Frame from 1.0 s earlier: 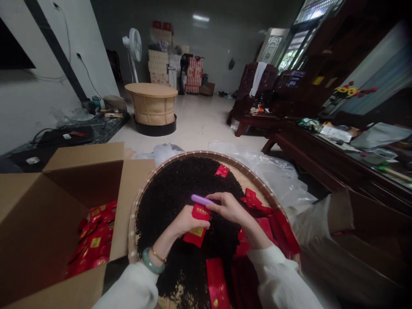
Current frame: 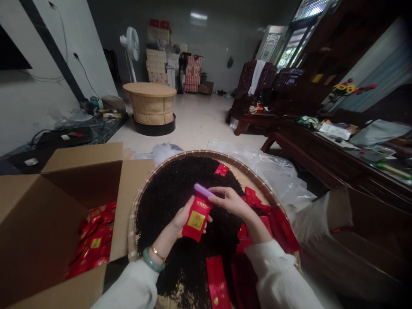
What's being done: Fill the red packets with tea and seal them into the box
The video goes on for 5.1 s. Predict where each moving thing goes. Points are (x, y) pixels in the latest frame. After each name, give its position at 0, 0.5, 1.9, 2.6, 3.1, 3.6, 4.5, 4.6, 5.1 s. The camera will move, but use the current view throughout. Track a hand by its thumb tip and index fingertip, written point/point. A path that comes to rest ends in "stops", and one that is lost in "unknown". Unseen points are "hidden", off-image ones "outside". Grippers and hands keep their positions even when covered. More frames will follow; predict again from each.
purple heat sealer: (205, 192) (206, 197) (203, 204) (204, 204) (203, 205) (208, 199) (209, 198) (211, 193) (220, 202)
red packet with gold label: (197, 218) (197, 220) (195, 227) (195, 228) (194, 228) (196, 220) (194, 218) stops
left hand: (194, 194)/(211, 210) (194, 194)/(211, 210) (201, 200)/(201, 204) (200, 200)/(202, 203) (200, 200)/(202, 202) (199, 199)/(198, 204) (198, 200)/(195, 205) (198, 199)/(195, 204) (199, 200)/(195, 201)
right hand: (208, 197)/(204, 192) (208, 203)/(204, 199) (204, 209)/(201, 205) (205, 209)/(201, 205) (204, 209)/(201, 206) (207, 204)/(204, 199) (208, 202)/(205, 197) (211, 199)/(208, 193) (207, 197)/(206, 199)

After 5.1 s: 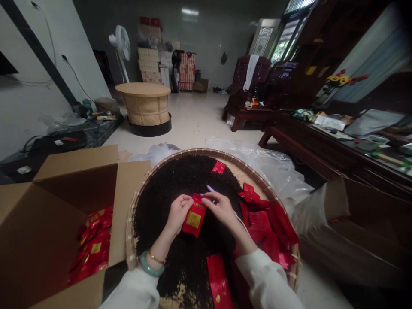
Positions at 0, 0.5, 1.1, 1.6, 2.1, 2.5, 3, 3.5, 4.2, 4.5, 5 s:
red packet with gold label: (194, 216) (194, 223) (194, 224) (194, 215) (96, 264) stops
red packet with gold label: (219, 282) (219, 282) (219, 282) (219, 282) (219, 282) (221, 299) (200, 226) (196, 224) (199, 231) (200, 231) (209, 236)
left hand: (196, 199)/(192, 201) (196, 199)/(197, 207) (196, 200)/(196, 206) (186, 192)/(191, 197) (180, 196)/(182, 191) (184, 196)/(185, 191) (206, 216)/(208, 218) (204, 211)/(206, 214) (208, 222)/(212, 216) (210, 230)/(205, 226) (212, 230)/(215, 234)
right hand: (205, 196)/(203, 198) (201, 201)/(202, 213) (202, 202)/(200, 207) (198, 221)/(198, 210) (179, 218)/(175, 203) (223, 264)/(218, 265) (215, 212)/(214, 209) (213, 214)/(210, 210) (211, 226)/(202, 224) (212, 227)/(202, 227) (220, 220)/(202, 228)

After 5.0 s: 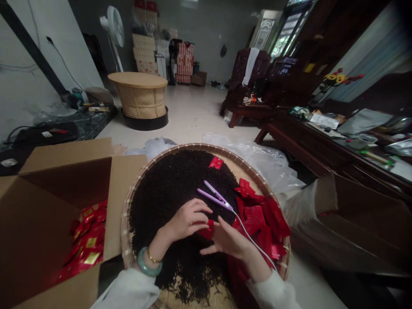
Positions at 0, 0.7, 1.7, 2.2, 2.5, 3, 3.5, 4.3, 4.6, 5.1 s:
red packet with gold label: (206, 230) (201, 208) (202, 217) (201, 217) (199, 214) (192, 204) (183, 196) (175, 192) stops
left hand: (208, 225)/(211, 228) (190, 193)/(191, 191) (191, 196)/(191, 201) (193, 220)/(205, 203) (192, 218)/(200, 201) (187, 211)/(193, 194) (183, 202)/(184, 185) (178, 196)/(176, 181) (178, 197)/(177, 182) (180, 198)/(178, 183)
right hand: (217, 214)/(199, 222) (208, 213)/(200, 210) (222, 203)/(200, 209) (214, 198)/(192, 208) unknown

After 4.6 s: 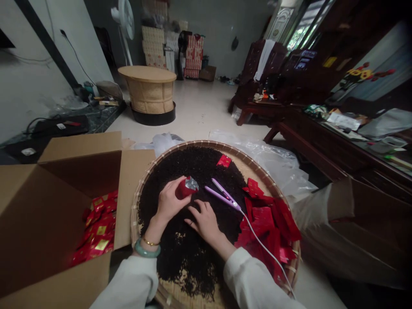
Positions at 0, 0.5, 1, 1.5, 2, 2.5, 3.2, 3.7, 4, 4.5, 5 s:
red packet with gold label: (186, 188) (186, 190) (192, 193) (191, 195) (191, 196) (192, 196) (192, 195) (191, 195) (190, 195) (192, 195) (194, 209)
handful of dark tea leaves: hidden (204, 211) (218, 187) (202, 186) (200, 190) hidden hidden hidden hidden hidden hidden
left hand: (186, 193)/(186, 178) (188, 194)/(187, 179) (191, 199)/(193, 183) (192, 203)/(194, 185) (194, 201)/(195, 184) (195, 201)/(196, 186) (192, 199)/(193, 182) (193, 199)/(193, 182) (193, 200)/(193, 182) (193, 201)/(193, 184) (200, 213)/(199, 203)
right hand: (186, 219)/(187, 208) (204, 199)/(202, 199) (228, 174)/(219, 174) (217, 173)/(202, 172) (203, 194)/(194, 181) (202, 191)/(195, 181) (200, 232)/(190, 225) (207, 225)/(199, 218) (208, 194)/(205, 186) (199, 200)/(196, 188) (204, 200)/(200, 197)

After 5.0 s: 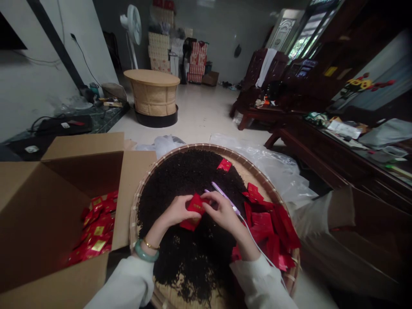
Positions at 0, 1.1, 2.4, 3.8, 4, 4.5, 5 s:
red packet with gold label: (193, 212) (202, 204) (199, 221) (196, 219) (197, 218) (195, 209) (195, 208)
left hand: (199, 216)/(199, 206) (200, 220)/(200, 207) (205, 222)/(206, 219) (203, 205)/(200, 208) (204, 206)/(204, 206) (204, 212)/(201, 204) (203, 210)/(200, 203)
right hand: (204, 203)/(200, 199) (209, 203)/(209, 202) (208, 214)/(206, 216) (204, 201)/(207, 209) (203, 200)/(206, 209) (219, 194)/(217, 188) (218, 196)/(222, 187)

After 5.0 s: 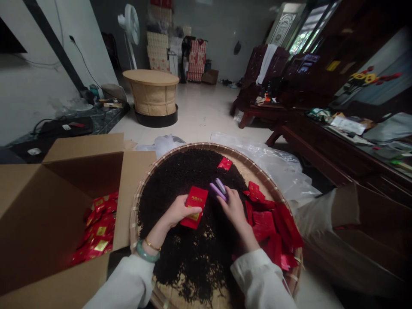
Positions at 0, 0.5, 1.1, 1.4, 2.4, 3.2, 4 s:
purple heat sealer: (220, 191) (206, 200) (206, 200) (208, 199) (204, 204) stops
red packet with gold label: (194, 208) (195, 216) (195, 217) (196, 218) (192, 225) stops
left hand: (203, 210)/(200, 203) (203, 218)/(202, 212) (204, 219)/(201, 215) (204, 220)/(201, 217) (201, 201)/(201, 198) stops
right hand: (219, 195)/(222, 186) (205, 207)/(204, 198) (206, 206)/(204, 199) (207, 207)/(206, 199) (203, 211)/(201, 203) stops

